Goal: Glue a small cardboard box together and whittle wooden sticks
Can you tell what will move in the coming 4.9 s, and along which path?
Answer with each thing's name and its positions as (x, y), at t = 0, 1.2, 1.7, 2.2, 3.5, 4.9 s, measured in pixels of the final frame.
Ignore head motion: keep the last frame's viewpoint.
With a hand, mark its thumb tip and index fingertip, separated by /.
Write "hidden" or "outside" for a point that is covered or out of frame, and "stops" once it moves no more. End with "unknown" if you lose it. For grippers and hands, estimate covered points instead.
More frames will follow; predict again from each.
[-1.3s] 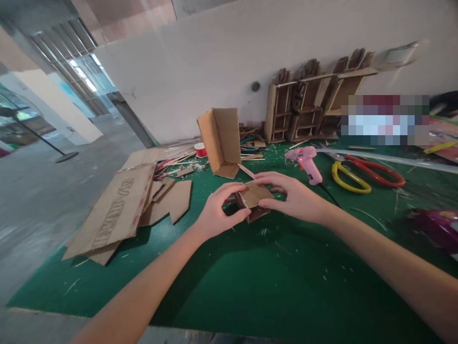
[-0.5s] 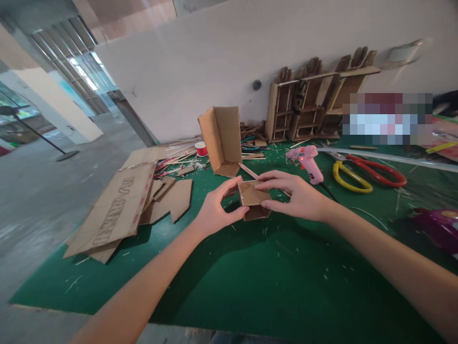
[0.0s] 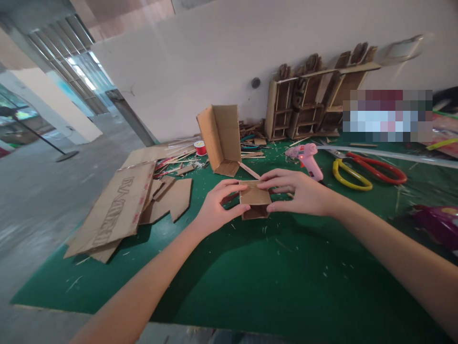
small open cardboard box: (254, 207) (246, 210) (246, 212) (246, 213) (240, 206) (235, 210)
square cardboard panel: (254, 193) (246, 196) (247, 199) (248, 200) (273, 190) (273, 190)
pink hot glue gun: (306, 158) (306, 158) (306, 158) (306, 158) (306, 158) (292, 180)
left hand: (247, 207)/(249, 189) (240, 203)/(240, 179) (242, 200)/(242, 180) (243, 201)/(246, 185) (240, 192)/(242, 187) (243, 197)/(242, 194)
right hand: (269, 209)/(256, 189) (259, 216)/(253, 194) (261, 220)/(253, 198) (260, 220)/(253, 198) (308, 191)/(337, 198) (287, 187)/(294, 201)

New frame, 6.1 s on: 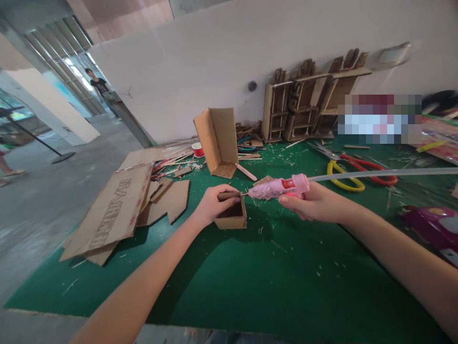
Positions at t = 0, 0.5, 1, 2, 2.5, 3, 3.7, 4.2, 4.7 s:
small open cardboard box: (231, 212) (231, 212) (232, 212) (237, 203) (239, 205) stops
pink hot glue gun: (282, 189) (285, 193) (288, 198) (285, 182) (293, 182) (290, 182) (291, 185) (293, 186) (296, 187)
left hand: (241, 199)/(239, 196) (240, 200)/(239, 195) (239, 199)/(239, 196) (232, 198)/(228, 188) (230, 219)/(235, 188) (233, 219)/(234, 195) stops
right hand: (277, 200)/(287, 208) (281, 206)/(294, 211) (284, 211)/(296, 216) (279, 186)/(278, 199) (286, 190)/(294, 204) (283, 189)/(291, 200) (284, 192)/(280, 198) (288, 194)/(290, 200) (287, 199)/(309, 205)

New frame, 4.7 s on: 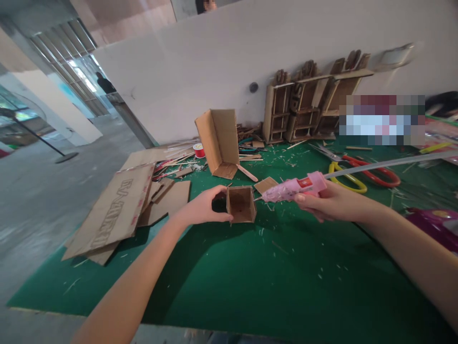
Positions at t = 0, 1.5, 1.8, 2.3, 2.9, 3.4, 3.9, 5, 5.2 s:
left hand: (234, 219)/(235, 195) (234, 219)/(236, 194) (234, 220)/(235, 196) (234, 219)/(235, 196) (234, 218)/(235, 193) (233, 205)/(233, 211) (233, 203)/(233, 207) (232, 203)/(231, 210) (232, 203)/(233, 206)
right hand: (288, 200)/(310, 206) (286, 191)/(292, 201) (288, 196)/(294, 204) (290, 199)/(311, 209) (296, 203)/(312, 214) (291, 190)/(291, 203) (284, 193)/(293, 204) (295, 207)/(311, 217) (298, 207)/(313, 220)

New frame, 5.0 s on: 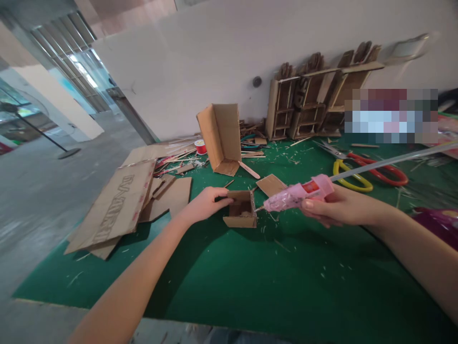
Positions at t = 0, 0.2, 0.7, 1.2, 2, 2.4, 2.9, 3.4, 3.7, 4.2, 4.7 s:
small open cardboard box: (240, 209) (241, 208) (242, 205) (250, 206) (245, 196) (246, 194) (246, 199) stops
pink hot glue gun: (301, 194) (303, 194) (308, 175) (313, 167) (309, 170) (308, 170) (301, 177) stops
left hand: (234, 200)/(233, 207) (234, 200)/(235, 203) (216, 194)/(223, 190) (246, 230)/(244, 215) (236, 220)/(230, 190) (251, 210)/(233, 197) (244, 214)/(237, 191) (242, 214)/(237, 189) stops
right hand: (300, 204)/(316, 215) (303, 204)/(317, 218) (307, 176)/(299, 198) (309, 166)/(303, 185) (306, 170)/(301, 190) (302, 171)/(297, 189) (295, 182)/(303, 199) (292, 182)/(302, 198) (293, 184)/(306, 199) stops

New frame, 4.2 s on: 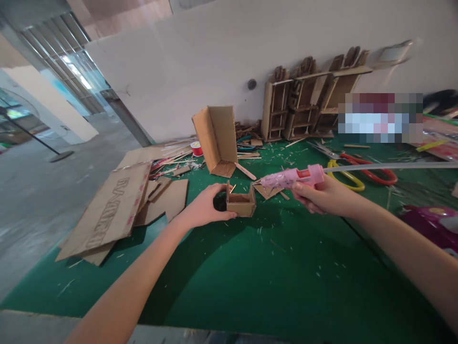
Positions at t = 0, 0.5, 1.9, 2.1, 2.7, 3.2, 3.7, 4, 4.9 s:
square cardboard panel: (268, 190) (268, 190) (268, 190) (268, 190) (268, 190) (268, 190) (268, 190) (268, 190) (255, 197)
pink hot glue gun: (295, 178) (296, 178) (298, 188) (298, 189) (309, 164) (304, 158) stops
left hand: (237, 215)/(233, 189) (236, 217)/(233, 190) (236, 215)/(232, 189) (235, 215)/(232, 188) (235, 215)/(232, 187) (245, 220)/(237, 196) stops
right hand: (289, 185)/(302, 198) (289, 184)/(302, 197) (292, 197)/(309, 208) (293, 196)/(307, 206) (298, 172)/(312, 184) (299, 166)/(307, 170) (310, 173)/(331, 184) (271, 198)/(276, 183) (268, 215)/(254, 191)

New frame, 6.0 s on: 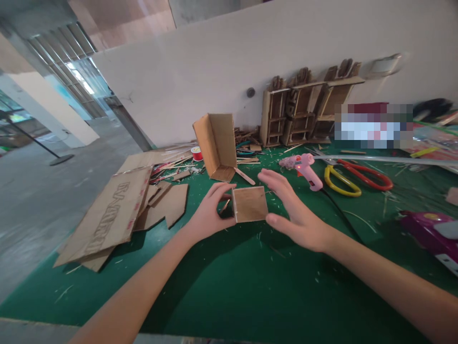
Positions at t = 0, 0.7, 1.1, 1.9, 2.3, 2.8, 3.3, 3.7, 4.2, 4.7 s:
square cardboard panel: (250, 204) (254, 206) (249, 222) (250, 229) (251, 226) (245, 213) (249, 218) (249, 216) (252, 221) (252, 221)
left hand: (241, 218)/(239, 188) (248, 237)/(230, 174) (248, 228)/(240, 187) (246, 229)/(242, 192) (248, 232)/(243, 191) (245, 219)/(237, 189) (249, 226)/(241, 191) (249, 226)/(242, 190) (247, 224)/(241, 189) (250, 230)/(243, 190)
right hand: (264, 216)/(258, 176) (260, 214)/(263, 174) (258, 227)/(259, 175) (264, 222)/(253, 185) (261, 229)/(254, 184) (257, 221)/(253, 185) (257, 226)/(259, 178) (257, 222)/(258, 179) (256, 224)/(258, 177) (256, 233)/(260, 177)

